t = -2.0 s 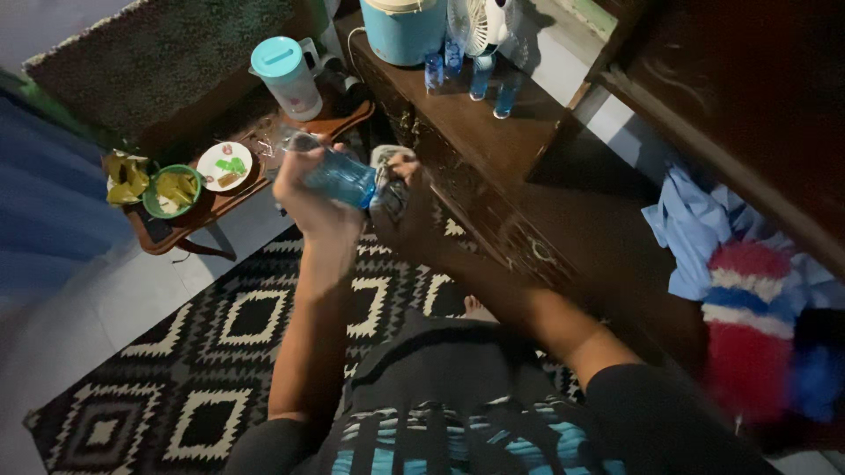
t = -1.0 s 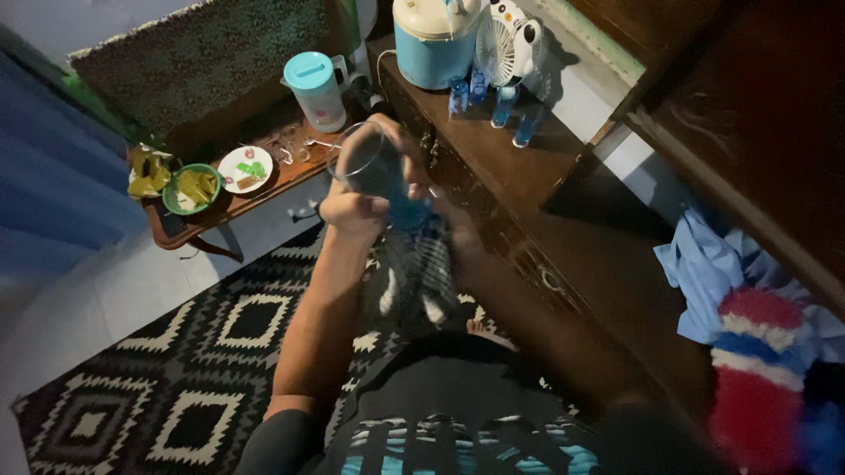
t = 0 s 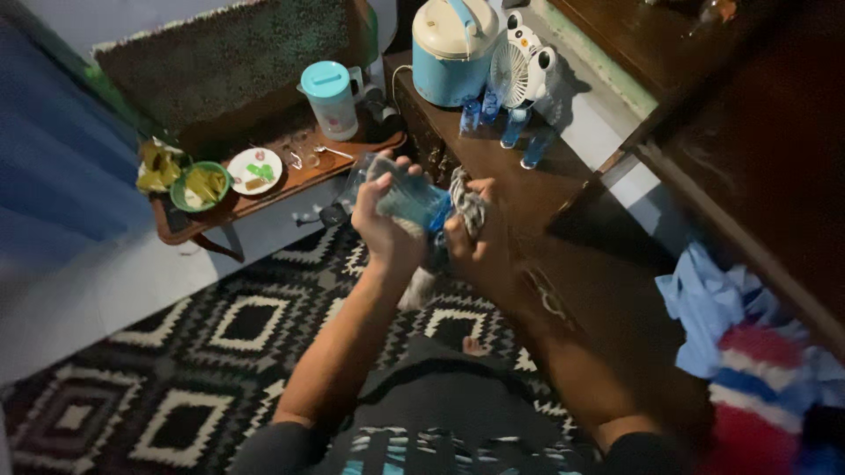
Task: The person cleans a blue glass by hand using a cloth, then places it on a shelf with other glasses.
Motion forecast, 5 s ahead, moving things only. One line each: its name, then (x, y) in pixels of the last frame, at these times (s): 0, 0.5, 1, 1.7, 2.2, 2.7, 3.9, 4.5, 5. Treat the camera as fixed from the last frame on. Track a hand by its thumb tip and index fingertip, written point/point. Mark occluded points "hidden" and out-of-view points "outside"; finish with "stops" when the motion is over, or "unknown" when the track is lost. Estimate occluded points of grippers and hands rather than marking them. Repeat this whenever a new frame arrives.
blue stemmed glass: (403, 197) (384, 206) (377, 195) (373, 180) (368, 179) (378, 187) (376, 188) (373, 183) (365, 186)
checkered cloth: (452, 224) (423, 283) (408, 258) (440, 220) (423, 242) (422, 245) (394, 247) (384, 241) (375, 261)
left hand: (381, 179)/(388, 151) (369, 196)/(371, 158) (353, 188)/(361, 144) (339, 142)/(363, 140) (341, 142)/(369, 150) (352, 150)/(375, 161) (349, 153)/(376, 169) (343, 150)/(364, 158) (324, 146)/(361, 155)
right hand: (454, 215)/(469, 187) (416, 240)/(419, 226) (421, 216)/(417, 211) (422, 236)/(442, 220) (430, 239)/(428, 196) (439, 224)/(427, 203) (419, 214)/(411, 208) (411, 212)/(399, 214) (393, 246)/(397, 216)

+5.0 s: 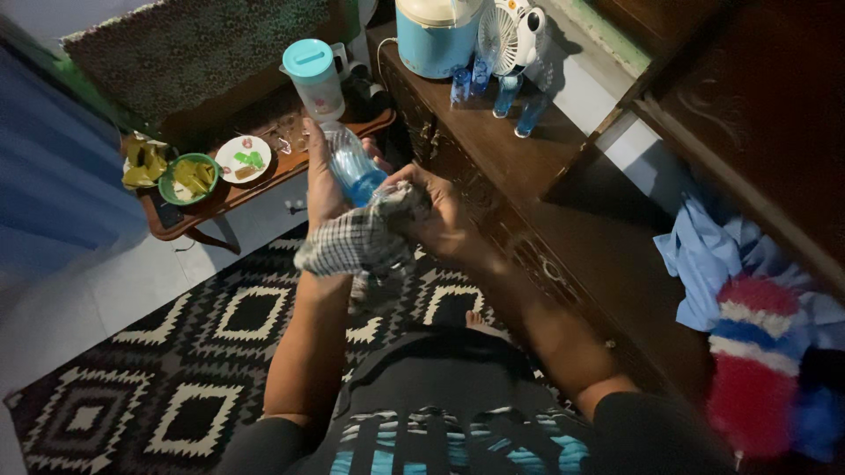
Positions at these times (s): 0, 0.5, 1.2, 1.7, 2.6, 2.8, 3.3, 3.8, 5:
blue stemmed glass: (350, 161) (343, 156) (377, 172) (408, 193) (477, 143) (438, 185) (410, 220) (405, 209) (386, 199)
checkered cloth: (363, 237) (376, 228) (486, 180) (433, 260) (438, 235) (490, 202) (425, 253) (411, 284) (445, 223)
left hand: (304, 120)/(344, 128) (300, 119)/(345, 128) (415, 199)/(394, 145) (429, 204)/(447, 163) (406, 169)/(386, 116) (402, 123)/(419, 137) (372, 170)/(395, 165) (363, 165)/(396, 162) (357, 150)/(369, 160)
right hand: (381, 222)/(383, 190) (421, 243)/(381, 203) (501, 128)/(519, 112) (461, 292)/(445, 246) (460, 190)/(461, 182) (447, 240)/(435, 190) (415, 296)/(401, 248) (432, 296)/(401, 256) (394, 306)/(394, 226)

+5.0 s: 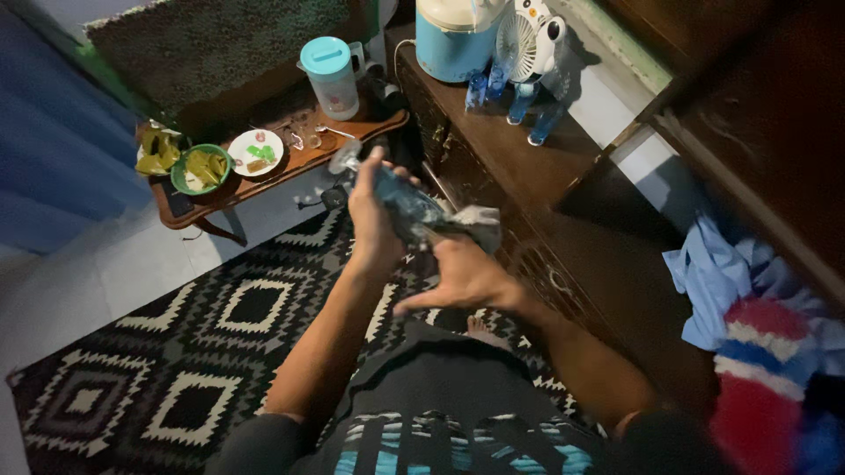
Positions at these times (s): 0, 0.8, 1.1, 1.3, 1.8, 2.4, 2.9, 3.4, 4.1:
blue stemmed glass: (401, 202) (377, 198) (401, 224) (393, 210) (397, 224) (394, 221) (354, 198) (412, 175) (412, 217)
checkered cloth: (459, 228) (459, 234) (413, 301) (454, 228) (397, 307) (411, 310) (423, 239) (416, 260) (414, 295)
left hand: (375, 151)/(386, 162) (324, 149)/(361, 151) (359, 179)/(403, 173) (349, 148)/(375, 158) (352, 182)/(386, 175) (345, 187)/(386, 178) (291, 148)/(327, 149) (347, 161)/(366, 160) (346, 175)/(404, 173)
right hand: (405, 309)/(407, 229) (441, 361)/(409, 284) (420, 340)/(377, 260) (386, 322)/(380, 237) (416, 314)/(394, 266) (469, 275)/(441, 286) (397, 274)/(398, 248) (428, 249)/(418, 230) (446, 320)/(398, 277)

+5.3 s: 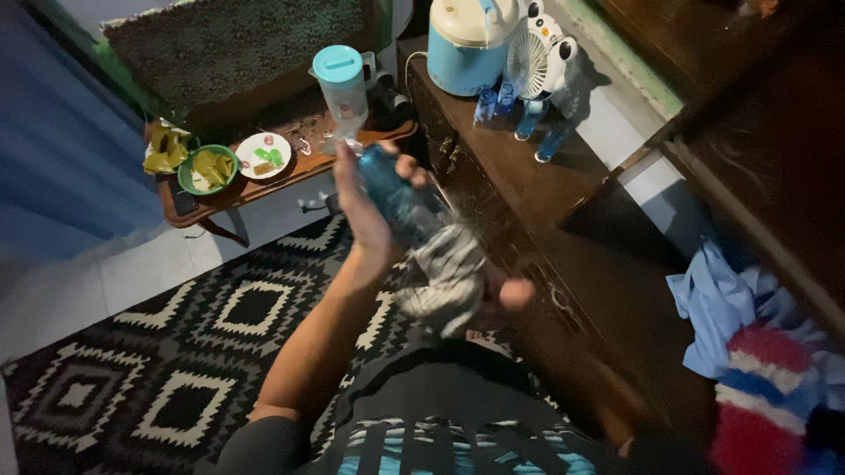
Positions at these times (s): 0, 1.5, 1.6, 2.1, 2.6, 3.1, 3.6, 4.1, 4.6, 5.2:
blue stemmed glass: (396, 194) (390, 205) (387, 209) (378, 201) (387, 202) (375, 201) (366, 191) (413, 223) (425, 213) (407, 215)
checkered cloth: (444, 274) (417, 293) (408, 296) (427, 276) (408, 300) (401, 279) (461, 243) (429, 294) (477, 237) (471, 228)
left hand: (336, 145)/(394, 156) (330, 173)/(378, 162) (323, 167)/(383, 168) (319, 165)/(370, 167) (318, 150)/(364, 158) (312, 164)/(361, 166) (347, 162)/(355, 157) (390, 215)/(417, 190) (389, 166)/(422, 171) (362, 164)/(401, 176)
right hand: (459, 335)/(417, 296) (443, 292)/(417, 282) (437, 300)/(407, 296) (435, 309)/(423, 296) (415, 311)/(410, 263) (399, 286)/(387, 268) (470, 230)/(458, 232) (494, 247)/(460, 263) (430, 296)/(425, 282) (414, 321)/(438, 291)

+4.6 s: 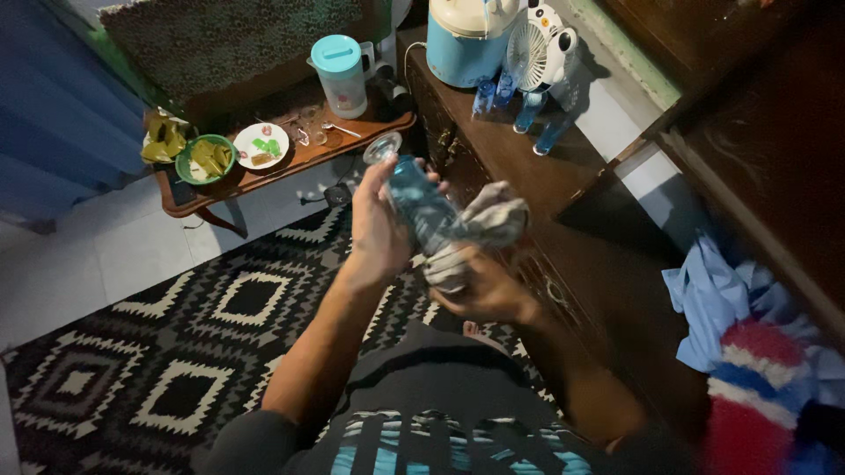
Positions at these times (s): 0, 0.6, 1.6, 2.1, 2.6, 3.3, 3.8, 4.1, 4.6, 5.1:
blue stemmed glass: (422, 206) (404, 207) (398, 207) (390, 204) (387, 217) (388, 225) (393, 224) (388, 200) (402, 209) (388, 206)
checkered cloth: (475, 231) (469, 221) (421, 283) (427, 264) (385, 282) (391, 292) (412, 284) (416, 271) (419, 279) (450, 229)
left hand: (386, 158)/(420, 164) (359, 155)/(398, 168) (360, 168)/(396, 170) (357, 155)/(373, 159) (369, 178)/(380, 171) (369, 196)/(380, 188) (373, 201)/(390, 190) (368, 160)/(375, 162) (381, 193)/(398, 177) (361, 168)/(380, 178)
right hand: (427, 289)/(422, 275) (411, 315)/(436, 284) (443, 285)/(404, 286) (419, 315)/(407, 281) (396, 298)/(389, 287) (393, 311)/(398, 296) (406, 310)/(396, 294) (415, 310)/(403, 278) (416, 266)/(402, 262) (426, 251)/(409, 239)

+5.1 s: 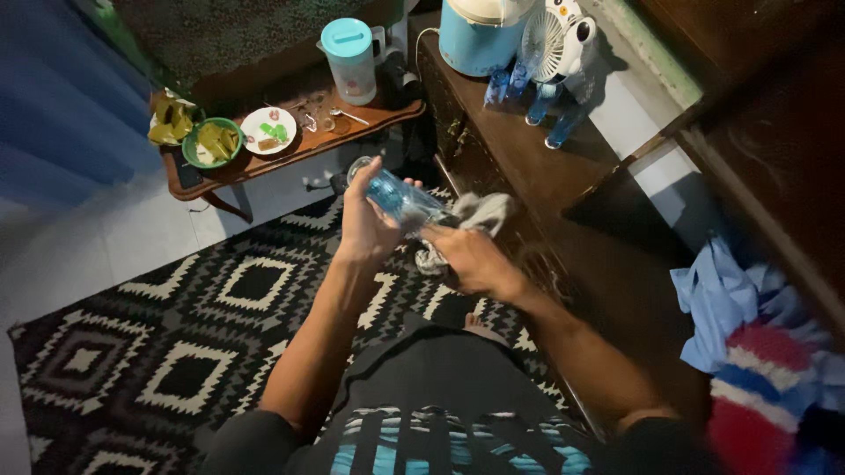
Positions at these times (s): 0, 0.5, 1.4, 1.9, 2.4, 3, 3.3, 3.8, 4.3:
blue stemmed glass: (400, 199) (413, 208) (413, 219) (403, 205) (388, 201) (415, 205) (415, 208) (415, 203) (399, 213)
checkered cloth: (462, 224) (436, 273) (414, 300) (447, 284) (430, 271) (460, 209) (443, 243) (452, 224) (450, 204)
left hand: (374, 160)/(393, 170) (393, 178)/(416, 178) (386, 191)/(409, 178) (377, 179)/(395, 168) (358, 157)/(374, 165) (391, 162)/(404, 176) (382, 160)/(400, 175) (387, 152)/(400, 170) (380, 175)/(385, 181)
right hand: (437, 246)/(420, 233) (477, 237)/(428, 244) (436, 287)/(423, 265) (478, 291)/(454, 283) (420, 283)/(411, 273) (441, 208)/(454, 181) (443, 230)/(446, 211) (423, 215)/(414, 202) (426, 208)/(427, 204)

